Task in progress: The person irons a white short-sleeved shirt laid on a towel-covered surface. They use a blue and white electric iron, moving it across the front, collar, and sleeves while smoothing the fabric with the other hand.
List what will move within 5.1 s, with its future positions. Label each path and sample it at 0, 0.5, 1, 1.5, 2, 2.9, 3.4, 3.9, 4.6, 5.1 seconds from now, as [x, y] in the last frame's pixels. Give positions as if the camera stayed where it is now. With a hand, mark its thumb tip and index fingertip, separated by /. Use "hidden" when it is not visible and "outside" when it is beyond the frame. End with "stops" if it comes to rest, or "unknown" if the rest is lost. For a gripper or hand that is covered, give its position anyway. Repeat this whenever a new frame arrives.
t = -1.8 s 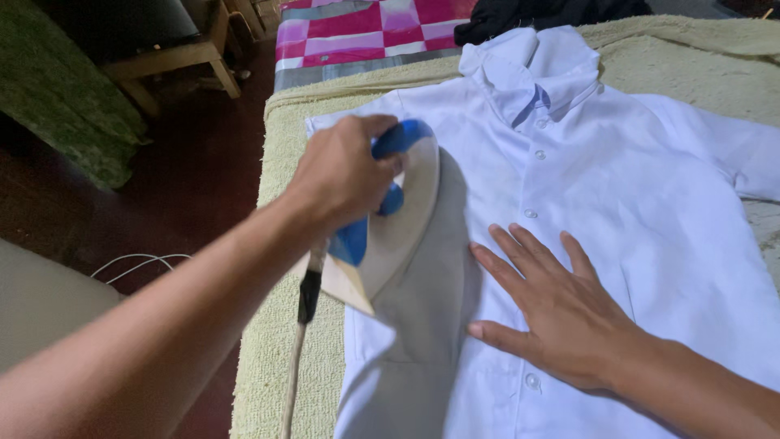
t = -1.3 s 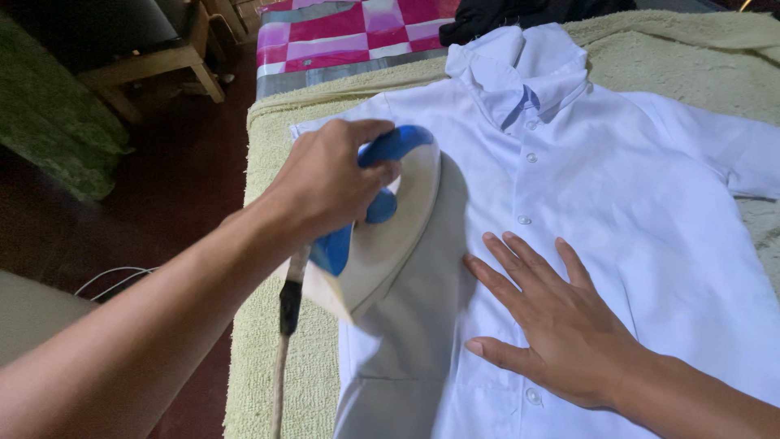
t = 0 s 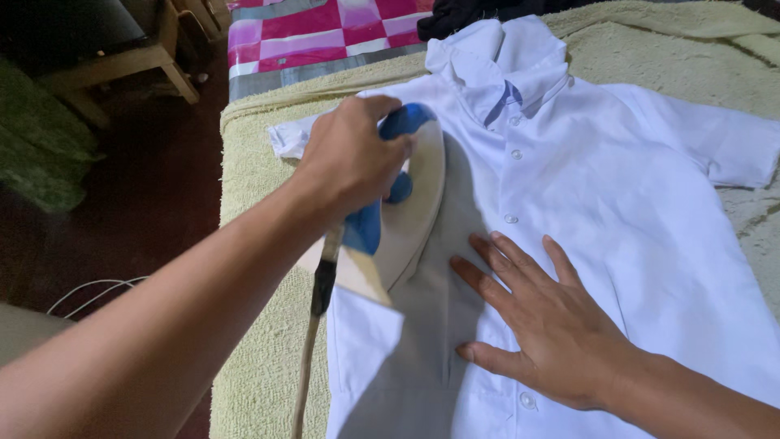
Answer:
blue and white electric iron: [386, 205] [415, 237] [418, 282] [435, 275] [430, 270] [403, 331] [391, 317] [380, 289] [353, 310] [353, 274]
white short-sleeved shirt: [533, 244] [533, 244] [533, 250] [549, 254] [543, 273] [543, 273] [546, 275] [534, 263] stops
left hand: [407, 142]/[393, 111] [439, 176]/[431, 136] [443, 228]/[435, 177] [459, 214]/[448, 168] [455, 206]/[439, 165] [429, 268]/[411, 213] [417, 253]/[397, 204] [397, 223]/[376, 178] [363, 247]/[343, 201] [363, 212]/[344, 172]
right hand: [468, 351]/[458, 258] [464, 331]/[493, 230] [508, 285]/[526, 255] [559, 233]/[562, 237] [504, 383]/[525, 286] [522, 426]/[520, 373] [541, 435]/[545, 421] [468, 363]/[473, 262] [473, 367]/[479, 269] [474, 368]/[474, 268]

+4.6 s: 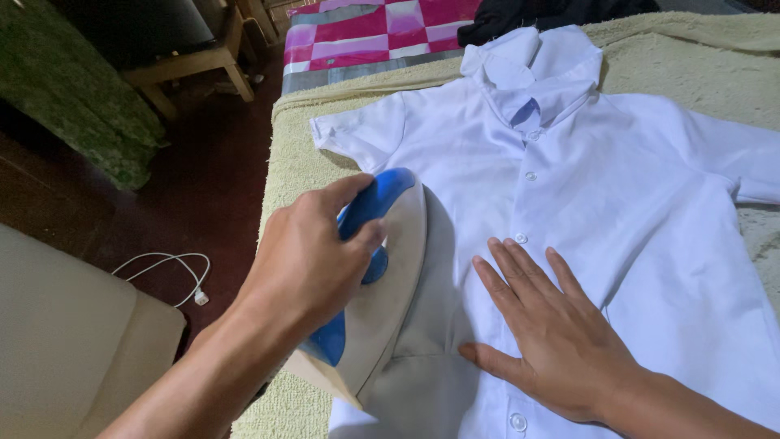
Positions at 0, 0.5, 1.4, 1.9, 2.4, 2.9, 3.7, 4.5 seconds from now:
blue and white electric iron: [363, 280] [366, 249] [409, 285] [381, 229] [365, 262] [379, 215] [408, 270] [454, 245]
left hand: [378, 222]/[364, 182] [380, 190]/[368, 155] [426, 228]/[417, 190] [389, 171]/[381, 142] [380, 200]/[372, 165] [387, 151]/[380, 123] [425, 209]/[413, 170] [474, 183]/[467, 145]
right hand: [471, 349]/[487, 258] [473, 351]/[482, 257] [467, 352]/[490, 260] [470, 348]/[487, 257] [446, 297]/[461, 210] [453, 299]/[457, 218] [484, 322]/[514, 231] [509, 302]/[527, 224]

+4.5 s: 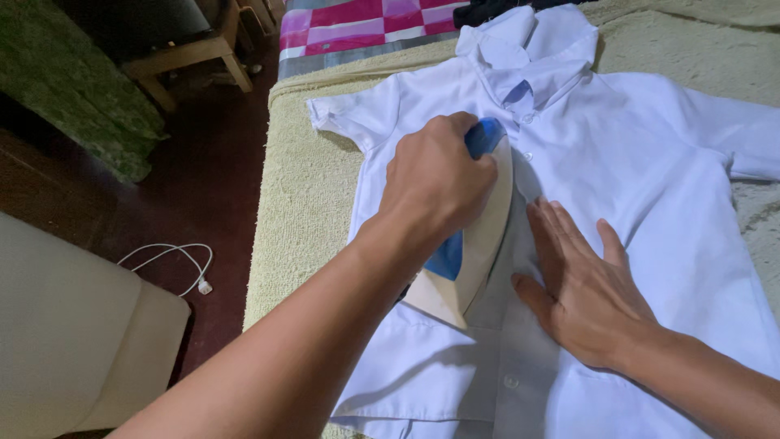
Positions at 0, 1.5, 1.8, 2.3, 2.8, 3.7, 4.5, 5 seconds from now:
blue and white electric iron: [463, 222] [430, 264] [407, 228] [387, 242] [387, 240] [395, 262] [424, 194] [405, 159]
left hand: [484, 158]/[475, 121] [446, 201]/[432, 158] [421, 166]/[405, 129] [400, 180]/[382, 142] [407, 164]/[388, 150] [423, 177]/[404, 160] [453, 115]/[435, 102] [430, 80]/[415, 73]
right hand: [517, 279]/[534, 202] [502, 304]/[520, 217] [504, 307]/[518, 217] [471, 324]/[490, 229] [473, 323]/[490, 228] [464, 324]/[486, 230] stops

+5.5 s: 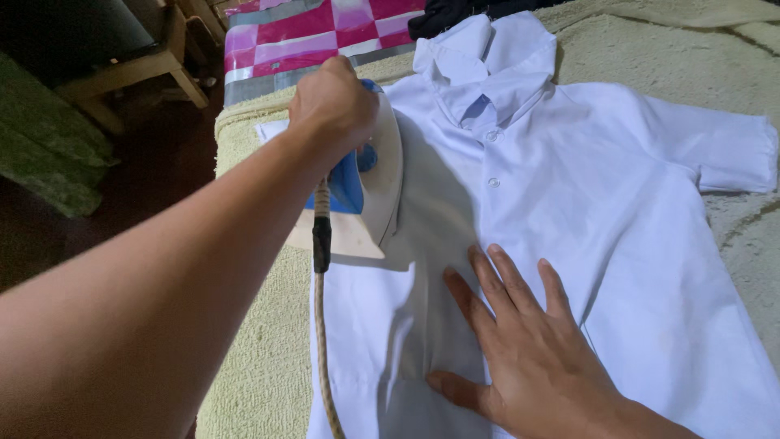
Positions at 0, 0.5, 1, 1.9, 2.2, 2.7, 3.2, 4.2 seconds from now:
blue and white electric iron: [356, 174] [391, 202] [409, 221] [411, 285] [429, 289] [427, 287] [383, 316] [326, 305]
left hand: [364, 91]/[352, 84] [413, 116]/[391, 102] [434, 138]/[417, 129] [446, 204]/[428, 178] [466, 203]/[445, 177] [449, 197]/[434, 180] [407, 231]/[394, 207] [336, 218]/[326, 200]
right hand: [433, 380]/[461, 273] [426, 378]/[454, 271] [431, 374]/[458, 275] [496, 320]/[509, 250] [495, 331]/[515, 248] [495, 332]/[507, 249] [479, 337]/[469, 261] [477, 336]/[468, 265]

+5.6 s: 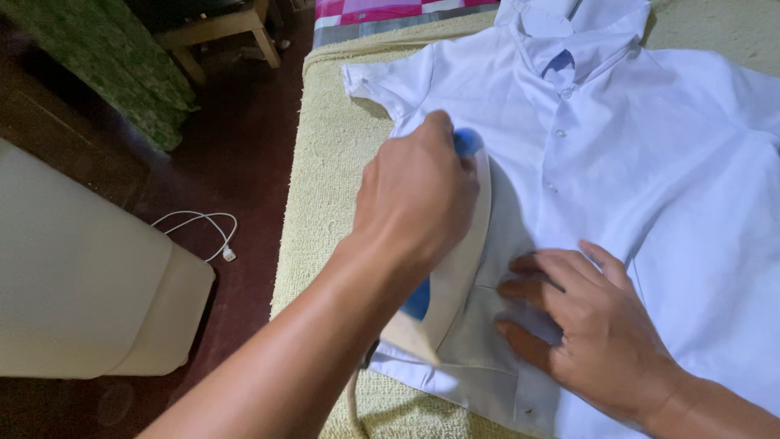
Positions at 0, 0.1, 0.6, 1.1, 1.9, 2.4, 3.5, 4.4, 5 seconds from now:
blue and white electric iron: [441, 244] [444, 230] [480, 277] [503, 294] [419, 239] [388, 211] [394, 151] [402, 95] [442, 93]
left hand: [462, 154]/[443, 147] [465, 137]/[448, 131] [501, 186]/[483, 177] [517, 208]/[500, 202] [443, 147]/[427, 140] [414, 118]/[399, 112] [412, 66]/[394, 56] [425, 18]/[411, 11] [468, 12]/[453, 2]
right hand: [506, 327]/[508, 295] [511, 326]/[516, 305] [521, 330]/[512, 312] [548, 326]/[544, 304] [542, 317]/[545, 304] [539, 316]/[541, 304] [480, 265]/[495, 190] [483, 258]/[507, 183] [480, 261]/[502, 183]

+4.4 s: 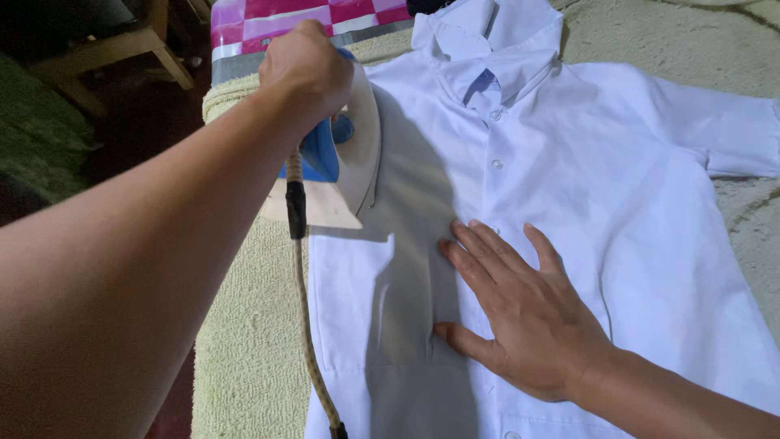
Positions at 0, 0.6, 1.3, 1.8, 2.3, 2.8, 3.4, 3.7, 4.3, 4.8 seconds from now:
blue and white electric iron: [331, 143] [375, 138] [400, 209] [420, 226] [425, 261] [428, 336] [399, 349] [393, 291] [352, 285] [334, 282]
white short-sleeved shirt: [518, 238] [518, 238] [518, 238] [518, 238] [518, 238] [523, 254] [528, 282] stops
left hand: [341, 61]/[325, 52] [387, 52]/[369, 40] [426, 118]/[406, 102] [445, 135]/[423, 119] [450, 172]/[430, 156] [454, 244]/[431, 217] [420, 251]/[402, 226] [405, 195]/[385, 183] [360, 189]/[344, 174] [339, 186]/[325, 170]
right hand: [444, 328]/[457, 239] [440, 334]/[451, 241] [449, 330]/[460, 249] [485, 302]/[482, 242] [491, 293]/[497, 239] [522, 289]/[529, 248] [479, 385]/[488, 300] [472, 388]/[490, 288] [482, 391]/[494, 290] [487, 386]/[496, 287]

